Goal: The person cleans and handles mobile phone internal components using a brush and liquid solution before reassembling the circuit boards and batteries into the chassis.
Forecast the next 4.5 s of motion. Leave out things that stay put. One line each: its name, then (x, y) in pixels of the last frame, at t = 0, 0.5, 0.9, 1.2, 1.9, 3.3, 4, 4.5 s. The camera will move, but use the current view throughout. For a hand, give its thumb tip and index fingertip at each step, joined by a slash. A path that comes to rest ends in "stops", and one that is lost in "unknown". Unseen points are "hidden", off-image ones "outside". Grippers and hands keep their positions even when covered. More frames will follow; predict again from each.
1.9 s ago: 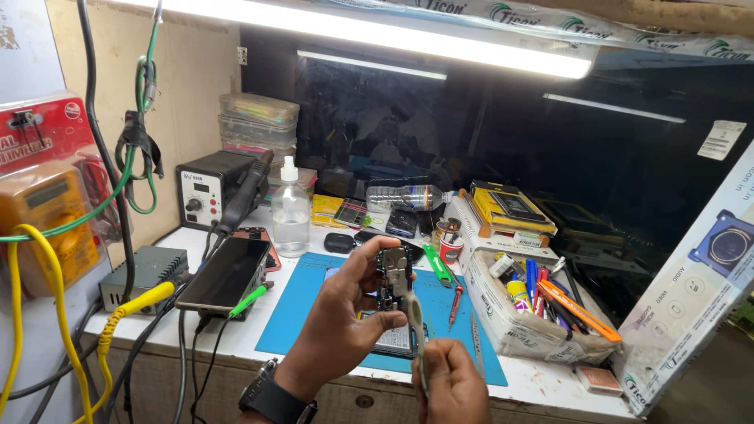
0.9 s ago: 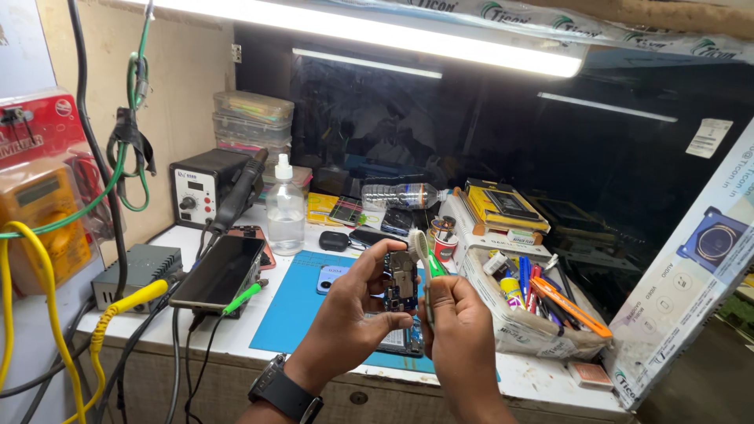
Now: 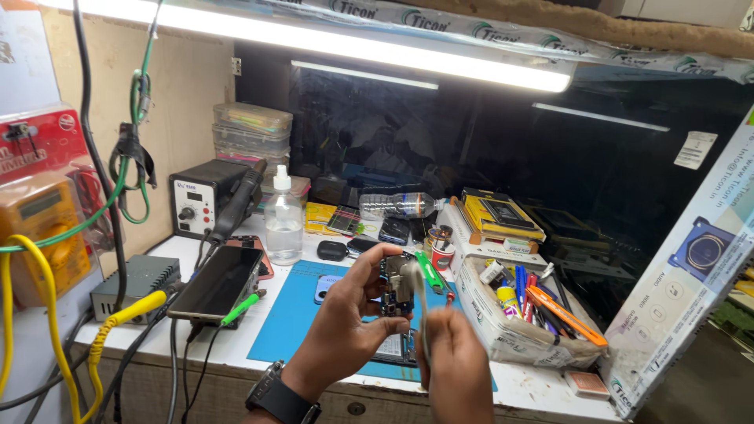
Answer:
phone circuit board: (397, 286) (394, 288) (394, 289) (397, 286) (402, 296) (390, 290) (392, 306) (393, 301)
toothbrush: (423, 318) (424, 350) (421, 351) (428, 328) (427, 304) (417, 350) (426, 316) (455, 309)
left hand: (412, 328)/(402, 252) (411, 328)/(399, 253) (411, 330)/(402, 256) (414, 329)/(402, 251) (417, 339)/(406, 262) (409, 333)/(395, 257) (401, 352)/(395, 271) (405, 345)/(392, 267)
right hand: (434, 319)/(422, 339) (431, 329)/(421, 347) (429, 335)/(419, 350) (437, 322)/(428, 345) (439, 311)/(428, 325) (427, 349)/(418, 360) (426, 310)/(430, 333) (443, 309)/(433, 319)

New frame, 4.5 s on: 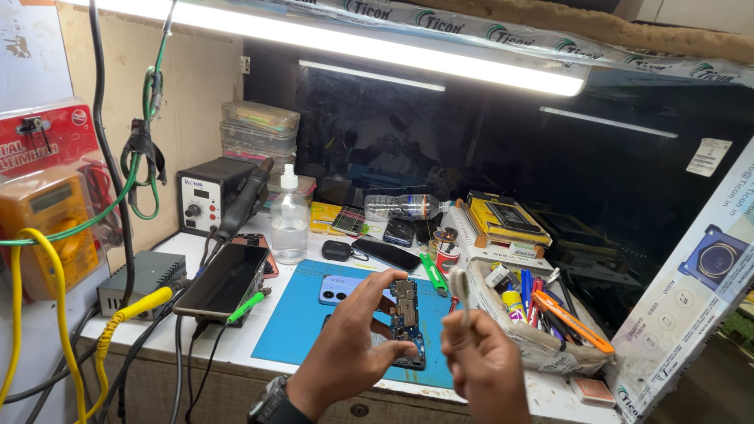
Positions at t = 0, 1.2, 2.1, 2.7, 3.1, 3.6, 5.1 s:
phone circuit board: (405, 309) (414, 312) (391, 296) (391, 299) (397, 300) (399, 303) (401, 308)
toothbrush: (467, 318) (458, 285) (409, 351) (413, 344) (389, 359) (389, 359) (431, 342)
left hand: (417, 353)/(406, 274) (365, 284)/(420, 318) (350, 285)/(396, 272) (349, 287)/(395, 272) (352, 290)/(397, 275) (356, 293)/(401, 278) (360, 293)/(404, 283)
right hand: (455, 318)/(444, 327) (437, 306)/(434, 301) (421, 360)/(421, 358) (410, 362)/(415, 361) (395, 367)/(400, 364) (394, 371)/(400, 368) (421, 365)/(424, 365)

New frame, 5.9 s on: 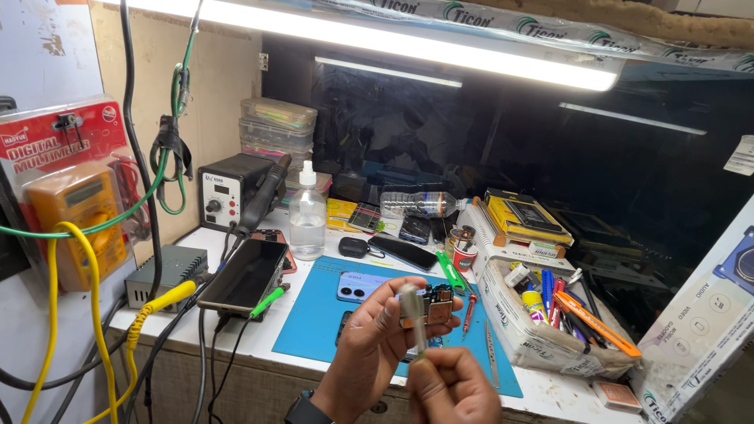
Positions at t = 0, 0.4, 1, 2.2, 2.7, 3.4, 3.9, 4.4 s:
phone circuit board: (426, 306) (421, 302) (413, 303) (419, 305) (413, 307) (415, 312) (398, 302) (405, 303)
toothbrush: (422, 345) (410, 353) (429, 343) (454, 324) (493, 319) (469, 326) (495, 364) (494, 392)
left hand: (389, 292)/(423, 283) (382, 288)/(416, 280) (376, 290)/(412, 279) (382, 295)/(415, 283) (375, 295)/(410, 284) (378, 299)/(412, 288) (352, 286)/(396, 281) (358, 284)/(405, 284)
right hand: (419, 362)/(422, 363) (414, 362)/(418, 361) (430, 357)/(432, 357) (449, 339)/(447, 342) (492, 329)/(493, 329) (462, 342)/(464, 344) (488, 382)/(492, 381) (489, 404)/(495, 404)

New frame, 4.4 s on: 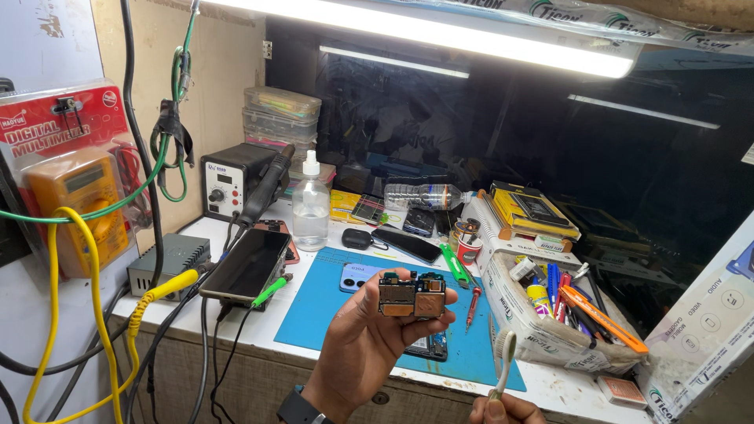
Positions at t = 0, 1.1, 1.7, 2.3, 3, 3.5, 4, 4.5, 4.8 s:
phone circuit board: (412, 296) (447, 280) (429, 298) (363, 303) (404, 313) (412, 317) (433, 310) (461, 299) (420, 317)
toothbrush: (500, 387) (492, 396) (447, 348) (446, 293) (424, 303) stops
open phone chassis with battery: (422, 345) (422, 345) (422, 345) (422, 345) (422, 345) (378, 326) (396, 308) (388, 293) (386, 302)
left hand: (365, 275)/(413, 277) (385, 255)/(454, 252) (394, 285)/(423, 277) (379, 308)/(358, 287) (410, 343)/(391, 287) (368, 337)/(335, 302) (399, 317)/(391, 300) (382, 304)/(376, 277) (381, 303)/(380, 281)
right hand: (495, 399)/(501, 399) (493, 397)/(498, 397) (447, 365)/(448, 364) (464, 314)/(453, 286) (422, 319)/(415, 319) (427, 325)/(421, 320) (449, 324)/(441, 314) (473, 313)/(460, 302) (439, 325)/(429, 319)

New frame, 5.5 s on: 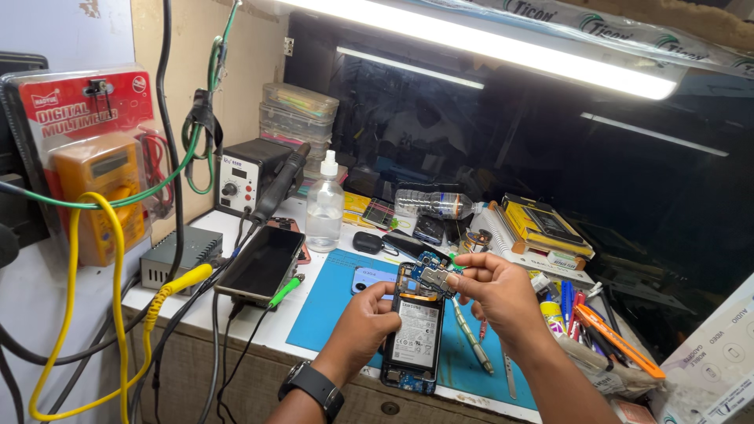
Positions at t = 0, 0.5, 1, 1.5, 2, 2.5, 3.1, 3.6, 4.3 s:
phone circuit board: (432, 277) (425, 282) (422, 281) (422, 281) (423, 281) (437, 278) (434, 264) (424, 260) (444, 273)
open phone chassis with battery: (415, 329) (414, 329) (414, 328) (414, 329) (417, 328) (429, 323) (427, 304) (421, 300) (439, 324)
left hand: (401, 320)/(412, 298) (402, 319)/(411, 299) (402, 320)/(411, 299) (403, 322)/(412, 299) (402, 324)/(413, 297) (408, 309)/(421, 292) (420, 261)/(422, 246) (409, 259)/(415, 250) (420, 281)/(426, 285)
right hand: (450, 281)/(454, 266) (445, 281)/(447, 272) (442, 279)/(444, 269) (441, 275)/(443, 266) (438, 281)/(442, 265) (452, 280)/(466, 258) (446, 276)/(457, 254) (440, 278)/(439, 264) (467, 290)/(457, 274)

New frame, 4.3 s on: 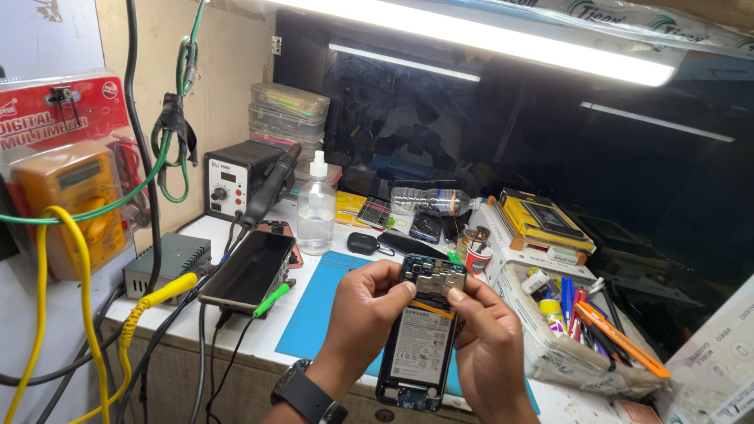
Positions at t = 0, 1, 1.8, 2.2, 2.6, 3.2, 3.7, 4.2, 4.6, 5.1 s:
phone circuit board: (435, 278) (426, 295) (424, 311) (421, 309) (423, 308) (425, 307) stops
open phone chassis with battery: (422, 336) (422, 348) (420, 364) (418, 363) (420, 362) (424, 362) (424, 359) (424, 359) stops
left hand: (410, 288)/(416, 291) (416, 287)/(421, 298) (411, 300)/(418, 308) (412, 302)/(419, 308) (412, 310)/(418, 310) (412, 309)/(418, 310) (409, 313)/(412, 319) (398, 307)/(412, 319) (397, 316)/(412, 322) (405, 315)/(412, 322)
right hand: (459, 295)/(448, 278) (450, 298)/(436, 293) (444, 309)/(434, 311) (440, 310)/(429, 309) (443, 309)/(431, 303) (442, 316)/(431, 307) (443, 318)/(433, 302) (440, 322)/(432, 299) (442, 324)/(433, 301) (435, 328)/(431, 304)

